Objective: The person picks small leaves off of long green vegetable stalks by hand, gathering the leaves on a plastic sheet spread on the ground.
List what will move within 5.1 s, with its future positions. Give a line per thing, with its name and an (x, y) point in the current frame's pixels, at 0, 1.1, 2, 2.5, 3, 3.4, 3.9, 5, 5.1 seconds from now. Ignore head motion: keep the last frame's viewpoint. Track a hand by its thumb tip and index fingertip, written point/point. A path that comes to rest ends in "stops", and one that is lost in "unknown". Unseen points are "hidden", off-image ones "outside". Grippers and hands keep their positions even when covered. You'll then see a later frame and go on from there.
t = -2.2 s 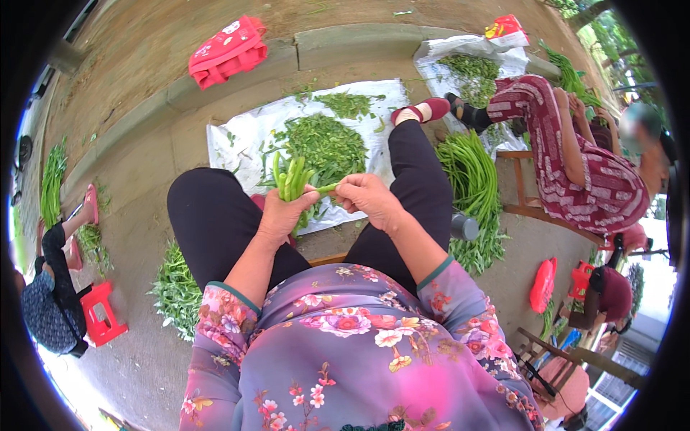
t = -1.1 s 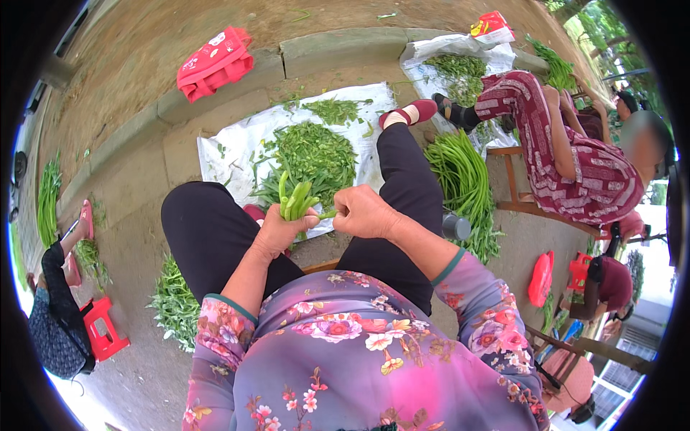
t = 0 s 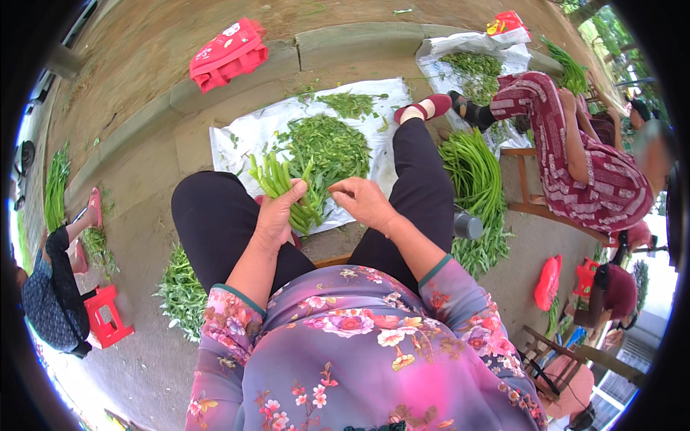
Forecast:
bunch of long green vegetable stalks: (285, 190) (296, 188) (302, 189) (303, 188) (295, 189) (299, 187) (303, 190) (292, 187) (287, 186)
left hand: (304, 183)/(303, 182) (320, 195)/(318, 192) (327, 205)/(322, 198) (324, 205)/(320, 201) (318, 198)/(315, 197) (321, 202)/(317, 201) (324, 209)/(319, 205) (318, 198)/(315, 193) (314, 196)/(311, 191)
right hand: (339, 195)/(335, 188) (341, 191)/(340, 186) (357, 194)/(361, 195) (360, 192)/(363, 187) (376, 154)/(372, 149) (352, 186)/(354, 186) (360, 202)/(357, 199) (360, 170)/(359, 173) (363, 164)/(363, 168)

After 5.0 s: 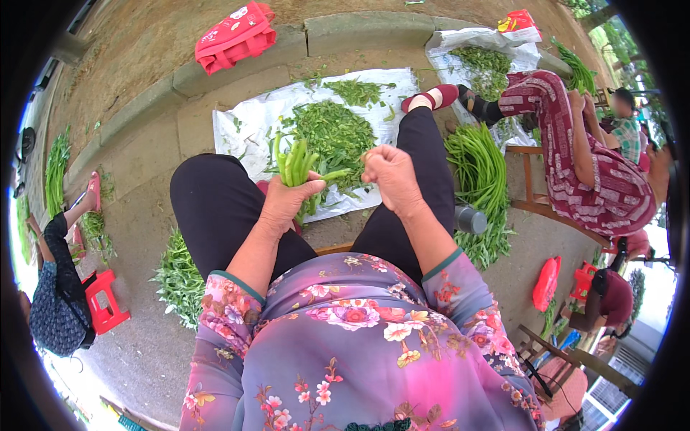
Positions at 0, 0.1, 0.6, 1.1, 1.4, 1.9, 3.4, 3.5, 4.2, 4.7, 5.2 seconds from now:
bunch of long green vegetable stalks: (295, 172) (290, 171) (291, 173) (295, 175) (294, 175) (288, 174) (280, 179) (285, 178) (286, 180) (286, 179) (287, 170)
left hand: (321, 185)/(318, 179) (318, 182)/(315, 177) (316, 185)/(313, 180) (315, 188)/(313, 182) (315, 188)/(313, 182) (310, 180)/(307, 172) (301, 172)/(296, 167) (301, 172)/(297, 167) (306, 179)/(301, 171) (302, 171)/(301, 166) (311, 176)/(311, 168)
right hand: (366, 157)/(365, 160) (370, 151)/(370, 155) (350, 170)/(346, 165) (351, 181)/(346, 181) (346, 182)/(347, 181) (336, 163)/(339, 167) (346, 181)/(338, 184) (346, 181)/(339, 183) (344, 188)/(336, 183) (342, 182)/(337, 183) (345, 182)/(341, 183)

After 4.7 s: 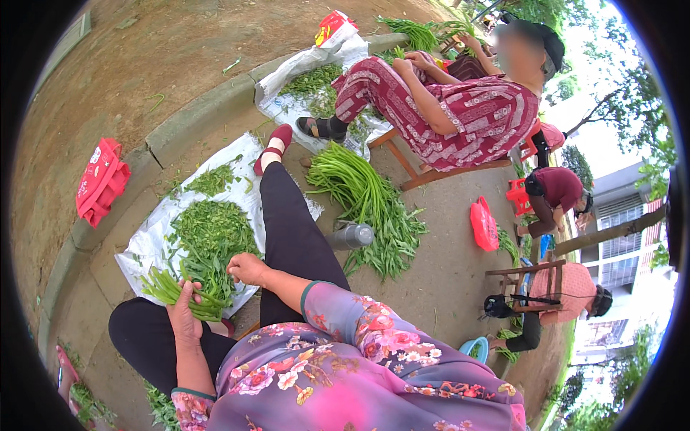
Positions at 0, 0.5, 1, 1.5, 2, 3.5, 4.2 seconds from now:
bunch of long green vegetable stalks: (182, 295) (179, 288) (190, 285) (201, 287) (212, 293) (197, 287) (206, 292)
left hand: (189, 284)/(188, 279) (197, 284)/(196, 276) (212, 287)/(208, 282) (216, 290)/(211, 284) (218, 295)/(212, 286) (213, 289)/(212, 282) (222, 297)/(220, 288)
right hand: (231, 270)/(229, 273) (232, 270)/(230, 272) (218, 267)/(221, 269) (226, 272)/(229, 276) (233, 276)/(237, 277) (225, 251)/(223, 249) (242, 281)/(241, 277)

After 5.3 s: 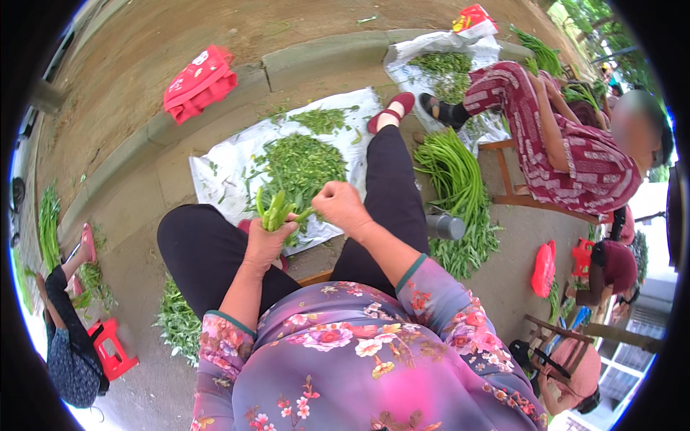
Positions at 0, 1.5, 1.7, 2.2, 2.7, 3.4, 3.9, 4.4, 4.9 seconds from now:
bunch of long green vegetable stalks: (274, 214) (282, 218) (277, 214) (269, 212) (278, 216) (253, 215) (257, 211) (257, 209) (265, 212)
left hand: (294, 225)/(294, 218) (300, 231)/(299, 223) (299, 227)/(298, 220) (293, 223)/(291, 215) (299, 231)/(300, 224) (270, 205)/(271, 200) (274, 203)/(275, 202) (280, 205)/(281, 201) (288, 215)/(287, 210)
right hand: (318, 197)/(322, 202) (330, 214)/(333, 211) (327, 208)/(329, 204) (330, 187)/(327, 180) (325, 212)/(325, 211) (328, 189)/(323, 183) (292, 221)/(301, 219) (290, 228)/(306, 226) (306, 199)/(303, 193)

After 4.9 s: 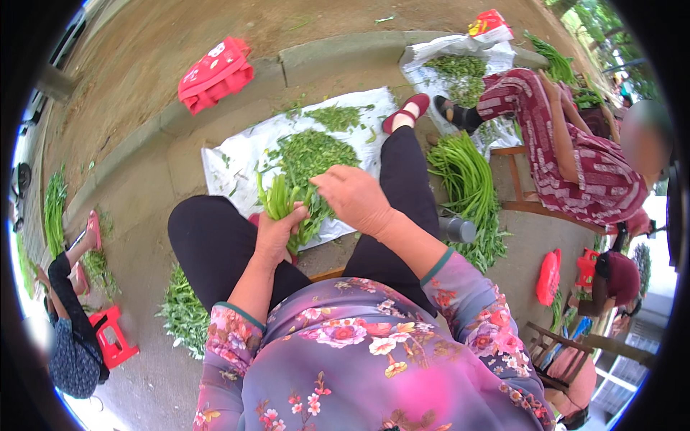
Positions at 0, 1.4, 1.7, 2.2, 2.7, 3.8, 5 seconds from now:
bunch of long green vegetable stalks: (281, 206) (299, 210) (303, 213) (295, 208) (285, 205) (297, 208) (306, 216)
left hand: (305, 209)/(304, 205) (318, 232)/(316, 224) (320, 235)/(319, 227) (317, 227)/(315, 219) (312, 216)/(307, 209) (316, 223)/(313, 216) (321, 234)/(321, 225)
right hand: (325, 194)/(322, 188) (344, 230)/(346, 226) (348, 232)/(352, 229) (340, 207)/(342, 210) (332, 188)/(332, 192) (339, 213)/(339, 217) (346, 233)/(347, 229)

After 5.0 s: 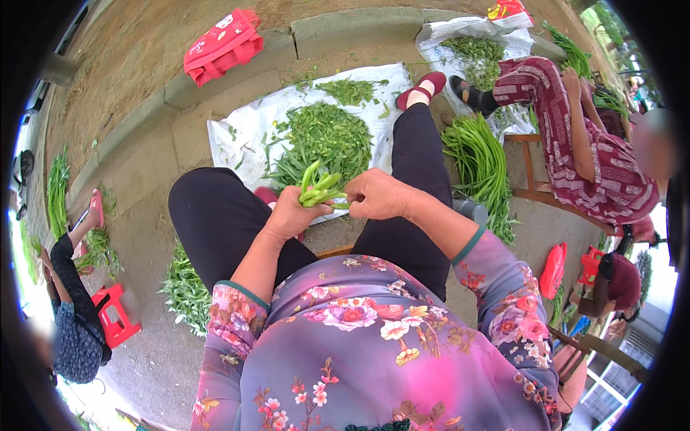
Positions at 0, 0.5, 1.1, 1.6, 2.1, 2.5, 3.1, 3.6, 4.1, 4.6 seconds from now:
bunch of long green vegetable stalks: (314, 191) (287, 177) (283, 175) (250, 182) (207, 193) (198, 164) (210, 199) (257, 168) (257, 178) (237, 194)
single long green vegetable stalk: hidden hidden (316, 177) (383, 169) (447, 168) (407, 147) (334, 161) (309, 158) (275, 166) hidden
left hand: (329, 209)/(330, 200) (312, 187)/(308, 180) (307, 174)/(305, 171) (246, 161)/(261, 172) (201, 170)/(216, 149) (192, 131)/(205, 136) (204, 168)/(213, 172) (287, 165)/(288, 161) (265, 161)/(272, 165) (220, 178)/(229, 176)
right hand: (356, 209)/(357, 206) (358, 163)/(366, 165) (323, 187)/(324, 189) (385, 152)/(375, 156) (473, 137)/(456, 132) (418, 130)/(409, 113) (334, 151)/(336, 148) (308, 165)/(319, 165) (299, 157)/(299, 163) (341, 133)/(341, 141)

